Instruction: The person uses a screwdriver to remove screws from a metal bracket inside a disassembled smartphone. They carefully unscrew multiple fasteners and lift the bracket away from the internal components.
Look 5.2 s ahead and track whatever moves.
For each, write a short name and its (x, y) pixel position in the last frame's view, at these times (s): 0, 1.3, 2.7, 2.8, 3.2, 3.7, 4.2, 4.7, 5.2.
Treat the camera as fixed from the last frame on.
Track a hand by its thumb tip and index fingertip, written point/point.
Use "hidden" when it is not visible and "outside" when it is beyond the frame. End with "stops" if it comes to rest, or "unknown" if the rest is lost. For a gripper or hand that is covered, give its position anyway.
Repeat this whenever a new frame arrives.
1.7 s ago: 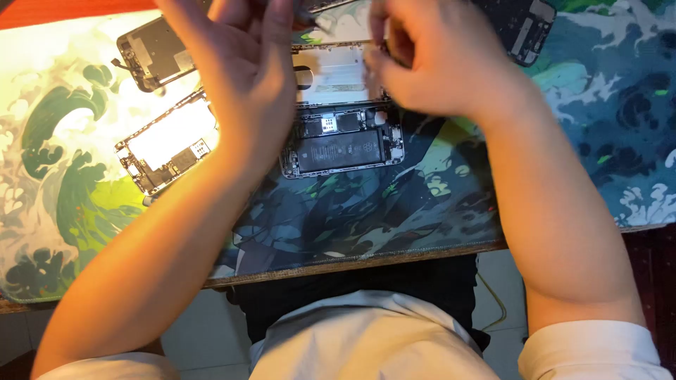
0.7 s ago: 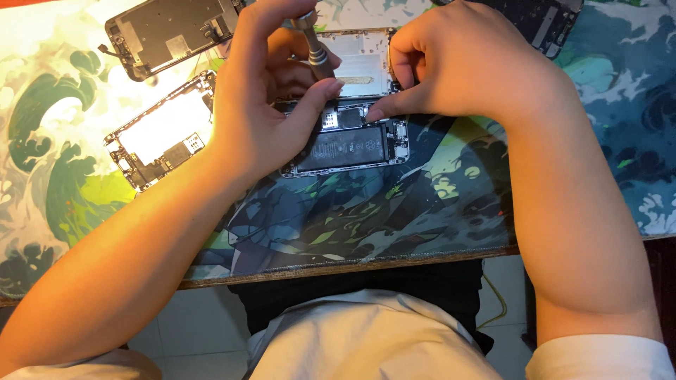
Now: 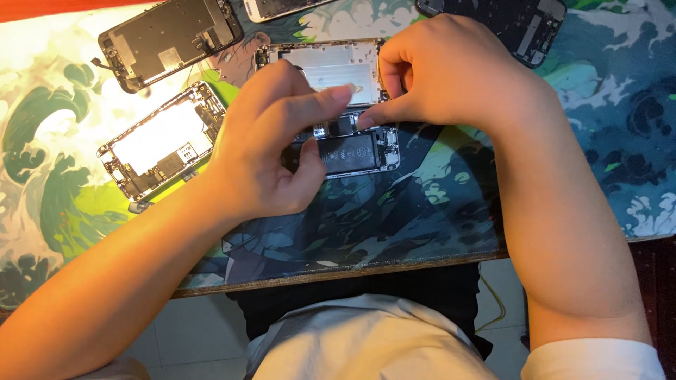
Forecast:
silver precision screwdriver: hidden (313, 85) (300, 72) (301, 73) (320, 108) (322, 100) (318, 94) (312, 90) (312, 87)
left hand: (304, 131)/(343, 93) (321, 104)/(315, 51) (316, 94)/(291, 35) (315, 94)/(292, 34) (304, 115)/(328, 81) (316, 115)/(326, 63) (322, 112)/(317, 60) (325, 108)/(310, 52) (325, 106)/(307, 50)
right hand: (364, 126)/(404, 102) (363, 124)/(404, 101) (354, 142)/(395, 115) (355, 143)/(392, 114) (351, 143)/(389, 113) (352, 141)/(389, 115) (353, 143)/(366, 99) (356, 143)/(365, 106) (357, 144)/(365, 106)

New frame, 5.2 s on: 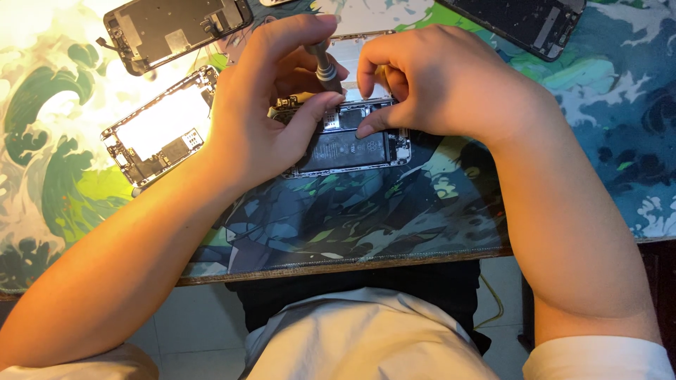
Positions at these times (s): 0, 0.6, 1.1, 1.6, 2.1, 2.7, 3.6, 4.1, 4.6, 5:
silver precision screwdriver: (326, 72) (324, 70) (324, 67) (324, 65) (318, 62) (320, 61) (321, 60) (321, 59) (319, 56) (312, 51)
left hand: (338, 92)/(324, 32) (336, 89)/(324, 27) (335, 88)/(324, 27) (335, 86)/(321, 21) (333, 86)/(313, 18) (332, 85)/(316, 17) (333, 87)/(316, 18) (334, 86)/(317, 18) (331, 85)/(313, 15) (339, 78)/(289, 8)
right hand: (366, 135)/(376, 95) (366, 136)/(376, 96) (366, 135)/(375, 96) (366, 135)/(375, 96) (368, 134)/(374, 98) (368, 134)/(373, 98) (367, 134)/(374, 98) (365, 135)/(374, 98) (364, 136)/(372, 97) (343, 124)/(352, 102)

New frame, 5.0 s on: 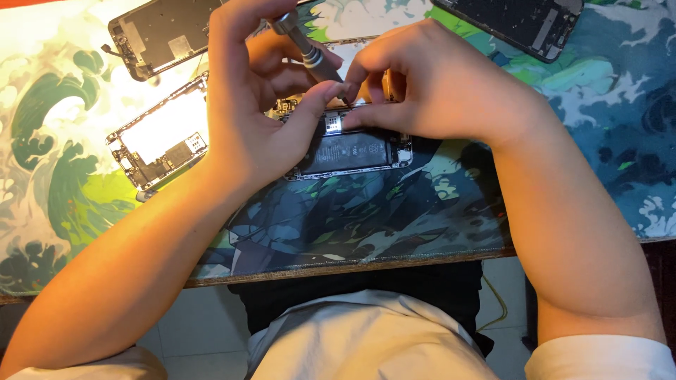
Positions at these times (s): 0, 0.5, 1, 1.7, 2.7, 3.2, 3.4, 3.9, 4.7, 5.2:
silver precision screwdriver: (312, 57) (305, 56) (357, 73) (363, 81) (376, 116) (376, 115) (375, 105) (357, 78) (369, 79) (376, 86)
left hand: (339, 83)/(289, 16) (326, 80)/(280, 12) (368, 94)/(354, 27) (373, 102)/(366, 39) (329, 130)/(388, 98) (369, 128)/(404, 87) (372, 122)/(390, 76) (367, 103)/(351, 32) (374, 105)/(371, 36) (378, 106)/(381, 43)
right hand: (343, 128)/(352, 106) (393, 58)/(401, 56) (395, 107)/(400, 95) (393, 122)/(405, 112) (391, 121)/(404, 113) (390, 121)/(420, 113) (394, 119)/(408, 114) (391, 118)/(399, 109) (403, 92)/(405, 92) (396, 119)/(406, 110)

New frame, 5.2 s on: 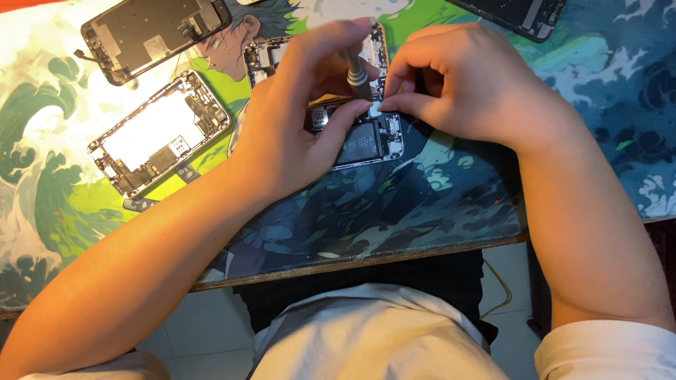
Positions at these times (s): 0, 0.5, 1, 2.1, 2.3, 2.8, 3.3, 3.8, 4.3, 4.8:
silver precision screwdriver: (357, 76) (365, 84) (373, 93) (331, 65) (339, 67) (370, 78) (386, 81) (403, 115) (393, 89) (392, 102)
left hand: (362, 97)/(358, 29) (329, 139)/(398, 90) (374, 111)/(388, 62) (351, 100)/(303, 24) (356, 96)/(318, 21) (383, 105)/(365, 30) (388, 102)/(392, 37) (367, 133)/(435, 93) (382, 112)/(408, 54) (389, 118)/(408, 73)
right hand: (384, 109)/(393, 99) (390, 96)/(410, 97) (394, 104)/(396, 98) (371, 110)/(377, 100) (380, 101)/(380, 93) (389, 90)/(402, 78) (401, 97)/(408, 89) (409, 96)/(409, 95) (403, 95)/(409, 90) (400, 97)/(418, 85)

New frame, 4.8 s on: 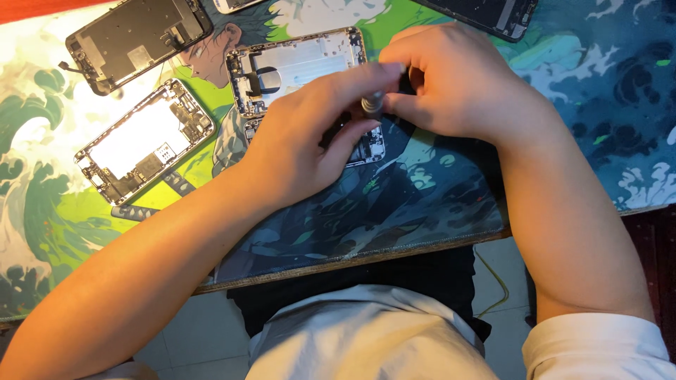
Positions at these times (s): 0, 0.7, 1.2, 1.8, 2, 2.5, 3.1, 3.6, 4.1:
silver precision screwdriver: (372, 103) (376, 118) (377, 111) (351, 82) (354, 89) (362, 84) (376, 116) stops
left hand: (371, 119)/(385, 75) (365, 120)/(402, 90) (367, 122)/(400, 76) (351, 97)/(346, 33) (327, 116)/(350, 50) (363, 108)/(364, 43) (374, 118)/(396, 84) (377, 120)/(406, 95) (371, 118)/(394, 84)
right hand: (384, 98)/(401, 87) (396, 95)/(403, 103) (390, 99)/(414, 99) (378, 109)/(386, 99) (377, 108)/(389, 100) (382, 106)/(390, 96) (388, 99)/(411, 101) (390, 101)/(399, 107) (379, 101)/(408, 101)

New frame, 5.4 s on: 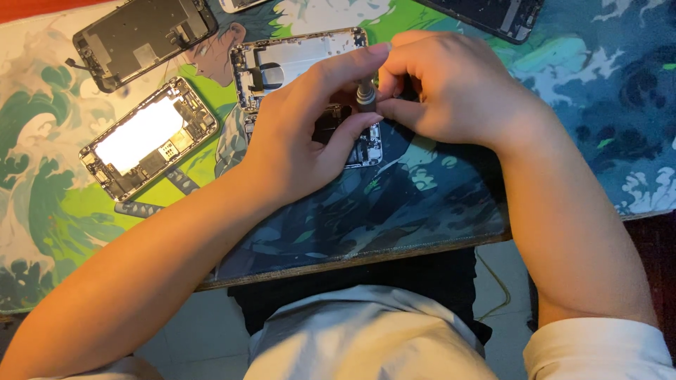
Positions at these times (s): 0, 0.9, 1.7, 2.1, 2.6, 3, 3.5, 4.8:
silver precision screwdriver: (365, 94) (336, 71) (323, 67) (368, 107) (369, 104) (376, 118) (376, 113) (346, 85)
left hand: (374, 108)/(374, 55) (357, 98)/(318, 26) (348, 96)/(294, 20) (380, 127)/(380, 69) (378, 122)/(380, 65) (378, 132)/(390, 91) (377, 131)/(389, 83) (362, 112)/(334, 42)
right hand: (384, 104)/(390, 97) (372, 124)/(379, 118) (368, 75)/(372, 88) (378, 94)/(385, 88) (383, 83)/(385, 87) (394, 97)/(387, 92) (395, 105)/(394, 101) (385, 108)/(382, 104)

